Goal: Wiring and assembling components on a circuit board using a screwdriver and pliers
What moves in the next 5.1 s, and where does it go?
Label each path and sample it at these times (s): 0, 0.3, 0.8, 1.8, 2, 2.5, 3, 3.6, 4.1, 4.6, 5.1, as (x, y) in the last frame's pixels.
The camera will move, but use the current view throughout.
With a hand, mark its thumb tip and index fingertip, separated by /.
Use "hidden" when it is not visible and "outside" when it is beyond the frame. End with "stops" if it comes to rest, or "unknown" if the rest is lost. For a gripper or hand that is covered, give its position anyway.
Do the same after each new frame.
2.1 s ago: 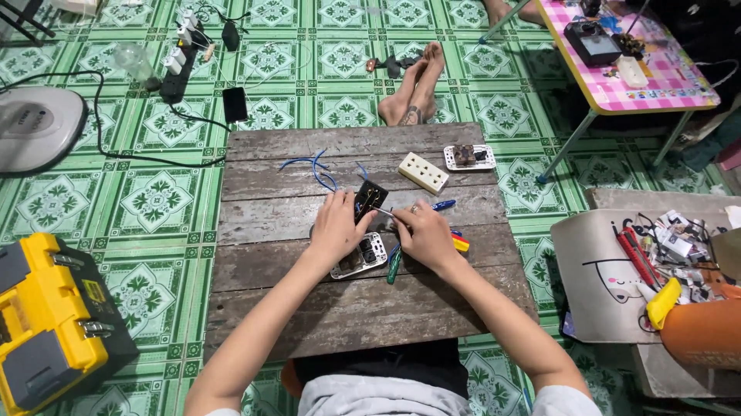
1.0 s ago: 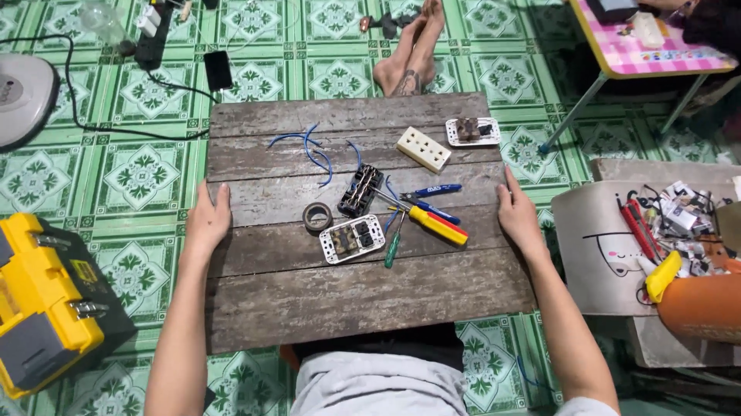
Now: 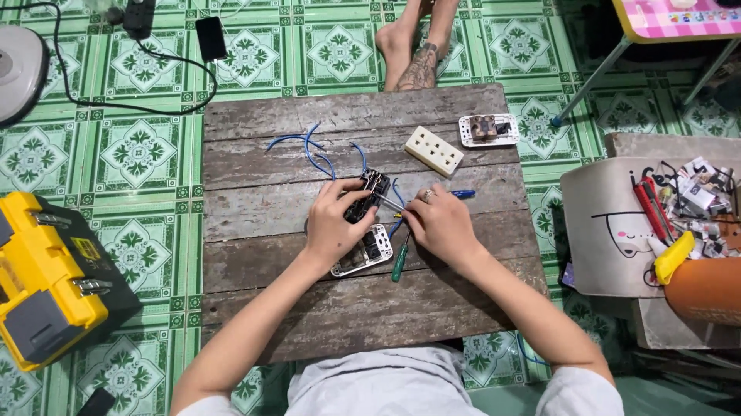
yellow and red screwdriver: (426, 223) (429, 223) (443, 232) (445, 234) stops
right hand: (406, 213)/(410, 211) (400, 210)/(406, 211) (395, 210)/(397, 207) stops

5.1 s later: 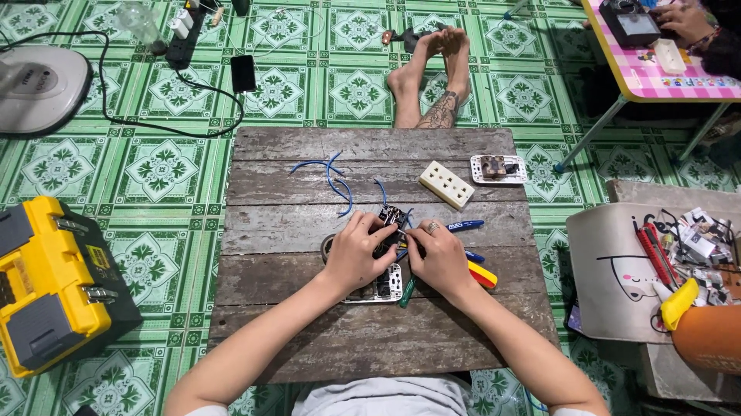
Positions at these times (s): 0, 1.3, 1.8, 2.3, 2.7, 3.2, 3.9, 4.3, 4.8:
black socket module: (388, 228) (395, 221) (380, 209) (402, 233) (394, 236) (390, 230) stops
left hand: (393, 243)/(395, 228) (399, 237)/(402, 221) (388, 222)/(390, 207) (408, 246)/(410, 231) (400, 246)/(401, 234) (397, 243)/(397, 230) stops
right hand: (409, 234)/(408, 235) (584, 306)/(580, 319) (559, 232)/(578, 240) (615, 313)/(592, 315) (573, 297)/(585, 308) (544, 328)/(541, 317) (412, 249)/(414, 235) (415, 236)/(413, 234) (416, 236)/(416, 236)

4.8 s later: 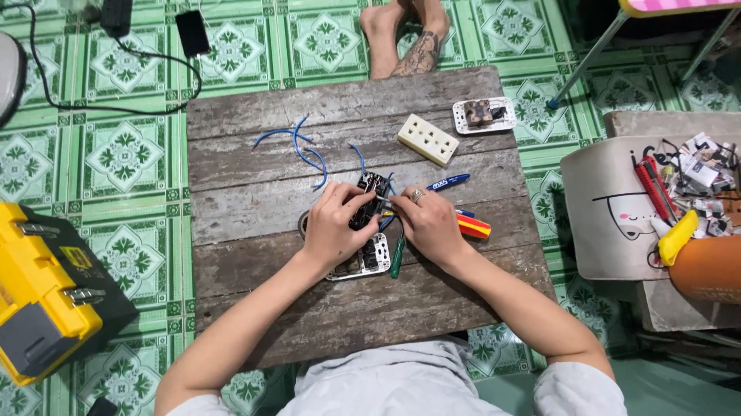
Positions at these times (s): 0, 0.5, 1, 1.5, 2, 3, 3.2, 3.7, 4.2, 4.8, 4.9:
right hand: (394, 203)/(394, 202) (390, 203)/(391, 200) (390, 202)/(390, 198) (390, 203)/(390, 200) (390, 203)/(391, 201) (391, 202)/(392, 201) (391, 204)/(392, 202) (394, 204)/(390, 202) (388, 203)/(388, 200) (392, 204)/(379, 197) (392, 204)/(380, 197)

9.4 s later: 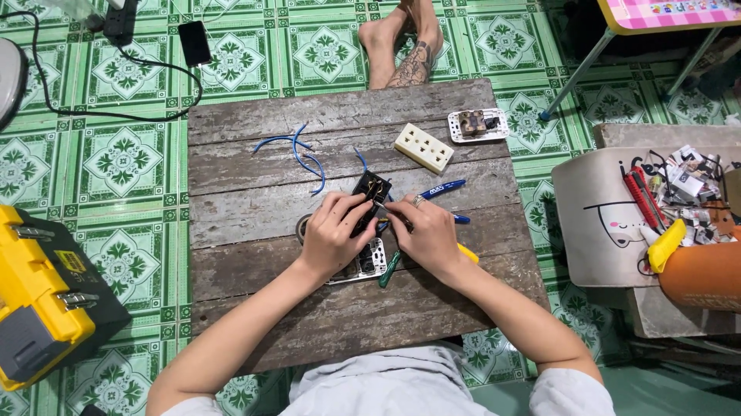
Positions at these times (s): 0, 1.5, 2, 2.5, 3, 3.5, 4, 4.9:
black socket module: (367, 199) (362, 203) (359, 216) (356, 213) stops
blue-handled pliers: (437, 201) (424, 203) (405, 223) (402, 224) stops
left hand: (371, 211)/(369, 202) (360, 206)/(363, 194) (359, 218)/(360, 210) (348, 213)/(353, 211) (346, 212)/(351, 210) (348, 213)/(350, 209) (355, 217)/(361, 214) (346, 210)/(347, 206)
right hand: (391, 215)/(387, 209) (425, 214)/(421, 191) (404, 224)/(402, 208) (393, 223)/(395, 209) stops

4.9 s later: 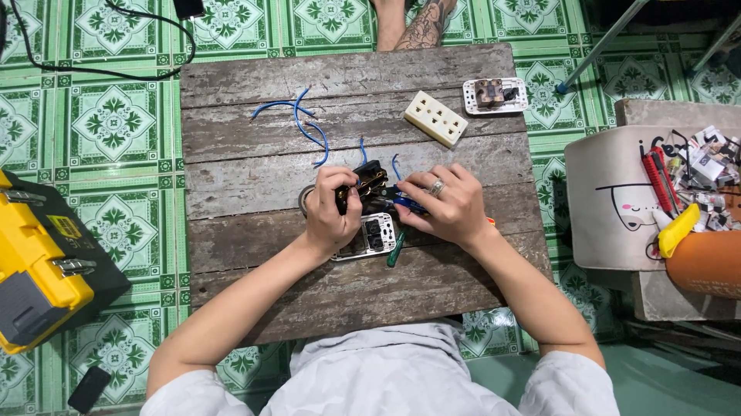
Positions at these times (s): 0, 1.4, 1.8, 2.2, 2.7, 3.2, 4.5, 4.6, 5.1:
black socket module: (364, 184) (358, 162) (348, 160) stops
blue-handled pliers: (406, 200) (450, 169) (450, 164) (455, 171) (465, 170) (463, 185) (436, 188) (434, 188) (446, 178)
left hand: (354, 184)/(355, 179) (352, 179)/(350, 147) (335, 132)/(334, 116) (357, 88)/(358, 65) (339, 63)/(342, 44) (345, 131)/(355, 94) (388, 192)/(383, 179) (391, 195)/(385, 183) (399, 206)/(398, 207)
right hand: (398, 197)/(403, 186) (443, 167)/(451, 157) (442, 163)/(451, 152) (445, 170)/(455, 157) (455, 170)/(463, 156) (453, 183)/(461, 170) (430, 187)/(433, 170) (429, 188)/(429, 173) (404, 205)/(400, 206)

